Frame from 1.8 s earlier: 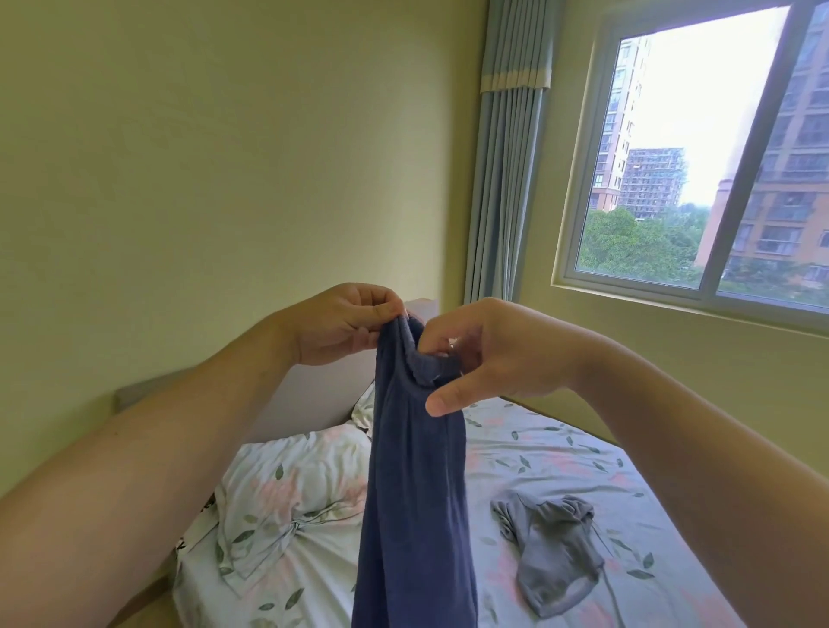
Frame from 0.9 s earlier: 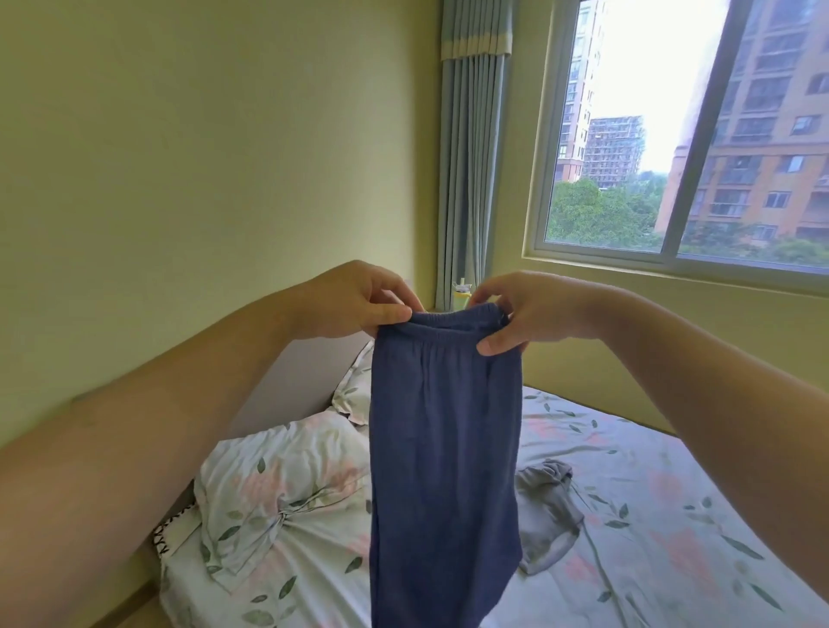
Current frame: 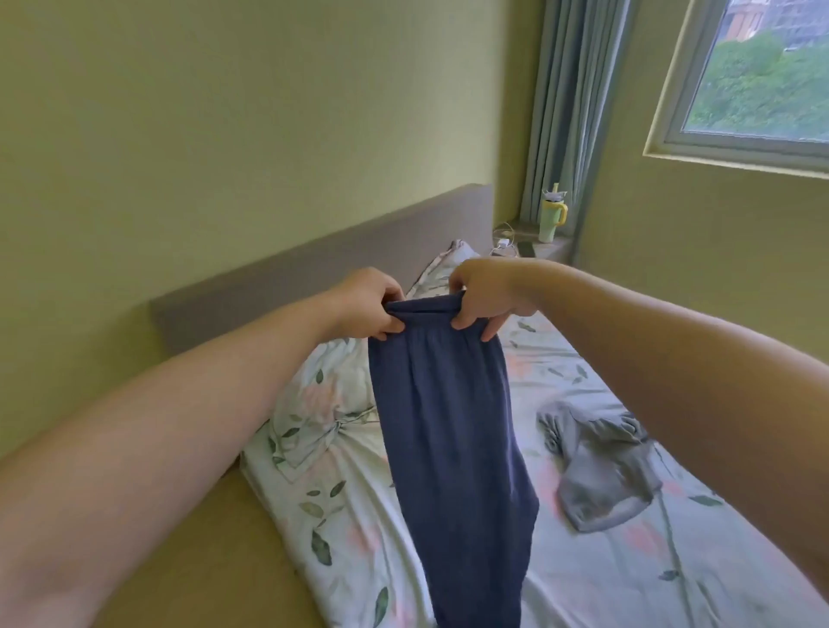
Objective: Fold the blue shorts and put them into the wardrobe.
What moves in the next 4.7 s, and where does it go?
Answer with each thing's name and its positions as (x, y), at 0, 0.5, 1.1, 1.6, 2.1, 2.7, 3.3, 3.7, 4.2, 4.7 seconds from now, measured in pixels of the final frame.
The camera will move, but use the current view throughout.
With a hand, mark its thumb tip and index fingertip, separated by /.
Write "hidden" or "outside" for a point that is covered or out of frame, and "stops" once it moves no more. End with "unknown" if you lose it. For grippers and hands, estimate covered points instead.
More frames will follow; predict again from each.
blue shorts: (456, 466) (340, 349) (324, 355) (350, 429) (297, 405) (321, 442) outside outside outside outside
left hand: (395, 325)/(400, 321) (277, 258)/(279, 247) (246, 233)/(250, 222) (237, 275)/(237, 263) (222, 285)/(220, 271) (280, 406)/(279, 397) outside outside outside (355, 611)/(361, 600)
right hand: (456, 325)/(454, 313) (349, 241)/(347, 234) (329, 226)/(330, 212) (310, 243)/(308, 231) (293, 263)/(296, 264) (355, 353)/(338, 353) outside outside outside (403, 565)/(396, 570)

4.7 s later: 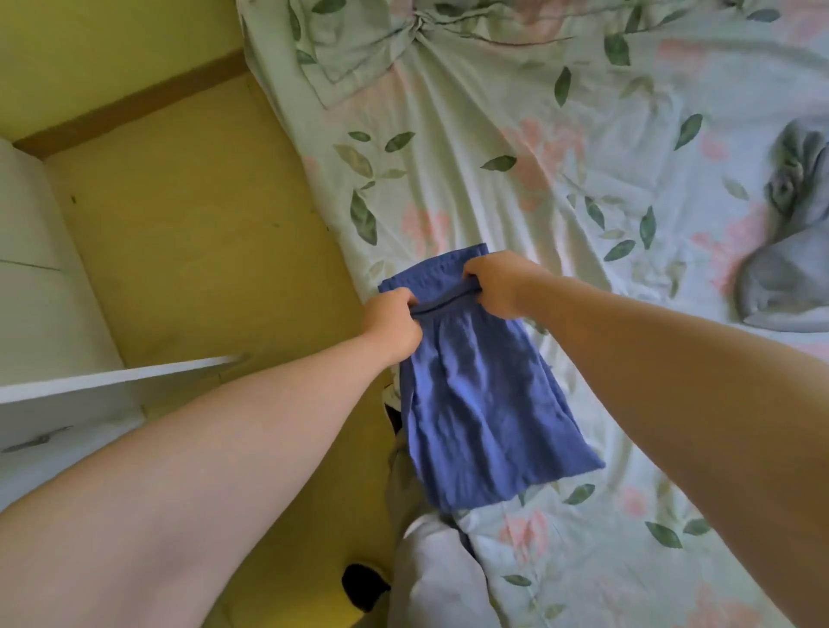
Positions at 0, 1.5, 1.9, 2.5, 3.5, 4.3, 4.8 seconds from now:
blue shorts: (486, 395) (469, 365) (466, 360) (458, 352) hidden hidden hidden
left hand: (406, 319)/(415, 307) (417, 336)/(413, 311) (437, 447)/(447, 443) (452, 437)/(446, 404) unknown
right hand: (489, 289)/(474, 290) (499, 303)/(485, 287) (513, 423)/(500, 403) (492, 402)/(489, 395) unknown

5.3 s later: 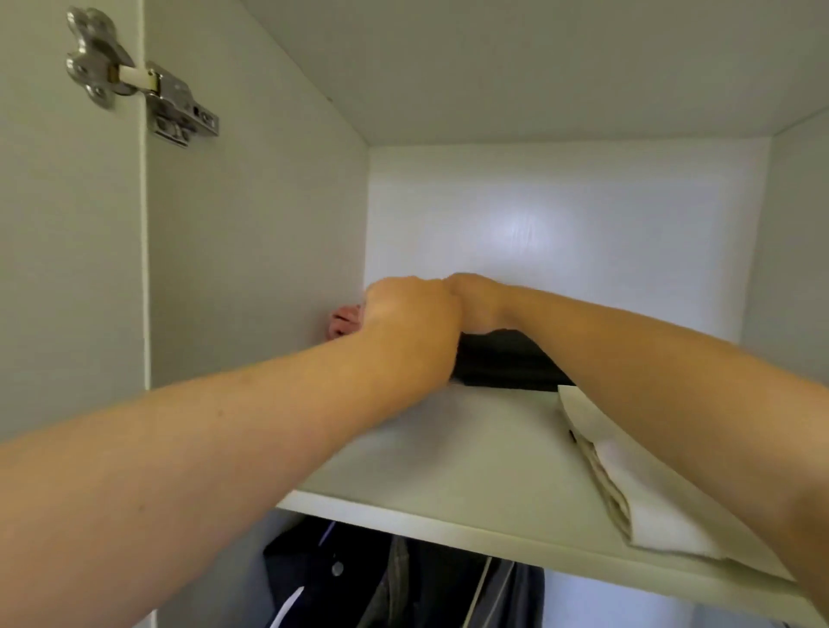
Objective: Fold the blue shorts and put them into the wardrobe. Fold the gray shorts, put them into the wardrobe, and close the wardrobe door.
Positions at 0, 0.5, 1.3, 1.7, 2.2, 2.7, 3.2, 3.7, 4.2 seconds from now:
blue shorts: (406, 391) (446, 430) (452, 416) (422, 435) (491, 456) (440, 436) hidden hidden hidden
left hand: (430, 339)/(434, 333) (548, 454)/(556, 457) (422, 389)/(417, 372) (381, 423)/(379, 383) (456, 433)/(484, 414) (572, 372)/(594, 369) unknown
right hand: (451, 322)/(450, 327) (533, 414)/(517, 417) (459, 330)/(450, 351) (415, 386)/(383, 362) (443, 403)/(458, 402) (577, 357)/(579, 382) unknown

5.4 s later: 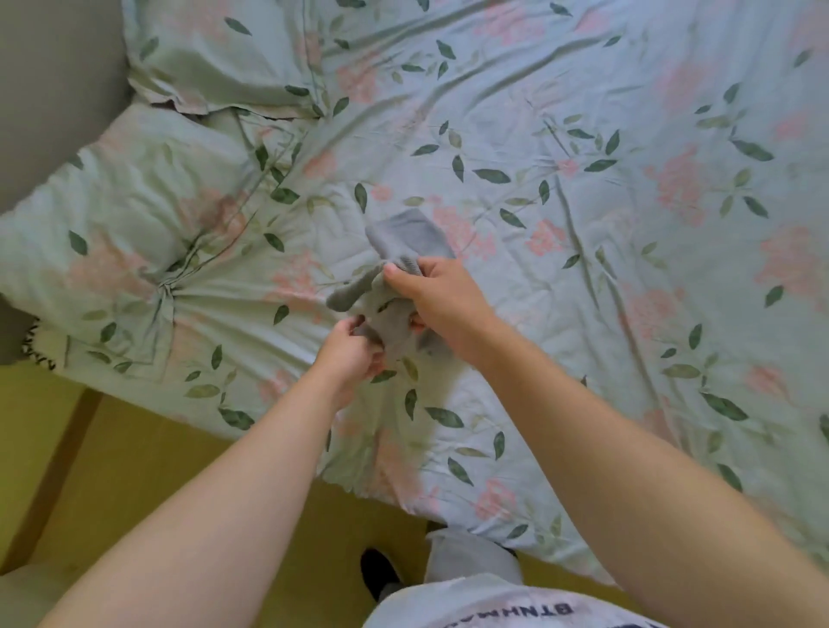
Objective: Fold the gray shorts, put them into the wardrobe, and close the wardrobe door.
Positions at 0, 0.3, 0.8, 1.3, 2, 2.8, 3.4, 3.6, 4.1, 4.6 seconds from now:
gray shorts: (395, 278) (371, 393) (294, 320) (225, 347) (216, 436) (105, 492) (168, 410) (157, 388) (107, 310) (209, 336)
left hand: (378, 341)/(381, 327) (351, 374)/(348, 374) (36, 352)/(79, 334) outside outside unknown
right hand: (386, 266)/(397, 292) (332, 277)/(364, 330) (338, 366)/(335, 367) (212, 415)/(201, 400) (94, 482)/(33, 427) outside outside outside (85, 273)/outside (150, 188)/(204, 253)

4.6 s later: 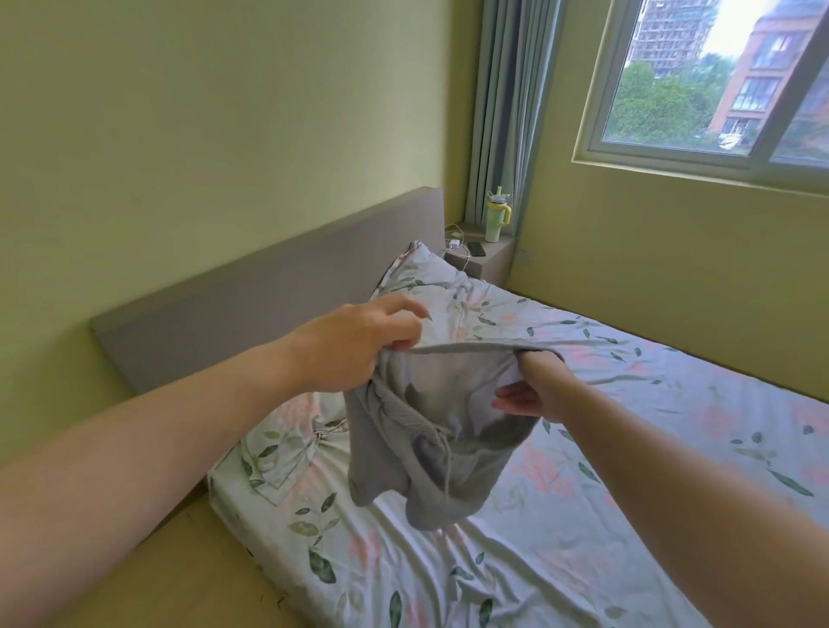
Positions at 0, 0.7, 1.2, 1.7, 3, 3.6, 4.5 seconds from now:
gray shorts: (434, 434) (397, 475) (427, 449) (401, 466) (420, 436) (432, 436) (421, 416)
left hand: (364, 340)/(394, 349) (410, 332)/(465, 337) (398, 344)/(453, 331) (392, 334)/(465, 324) (284, 359)/(311, 361) (284, 356)/(312, 361) (356, 323)/(386, 322)
right hand: (519, 350)/(511, 375) (445, 510)/(442, 515) (476, 474)/(481, 482) (420, 482)/(391, 458) (514, 359)/(514, 362) (511, 362)/(543, 360) (549, 311)/(538, 315)

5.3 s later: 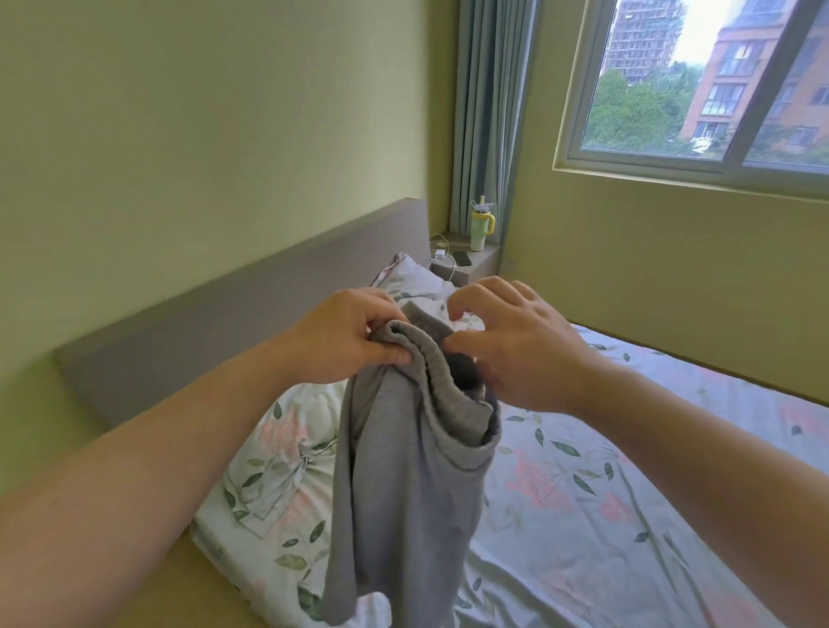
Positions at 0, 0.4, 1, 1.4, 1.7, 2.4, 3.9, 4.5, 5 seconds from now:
gray shorts: (408, 466) (369, 449) (372, 484) (369, 495) (374, 471) (433, 495) (518, 512) (529, 503) (518, 427)
left hand: (409, 360)/(416, 342) (400, 367)/(409, 352) (377, 380)/(386, 366) (348, 388)/(354, 374) (334, 388)/(338, 375) (381, 404)/(376, 387) (460, 461)/(479, 450) (483, 439)/(482, 439) (476, 421)/(485, 411)
right hand: (473, 359)/(449, 349) (408, 487)/(421, 446) (421, 497)/(453, 482) (403, 528)/(440, 495) (445, 473)/(467, 456) (498, 416)/(488, 376) (577, 504)/(569, 498) (591, 453)/(580, 456) (577, 447)/(569, 439)

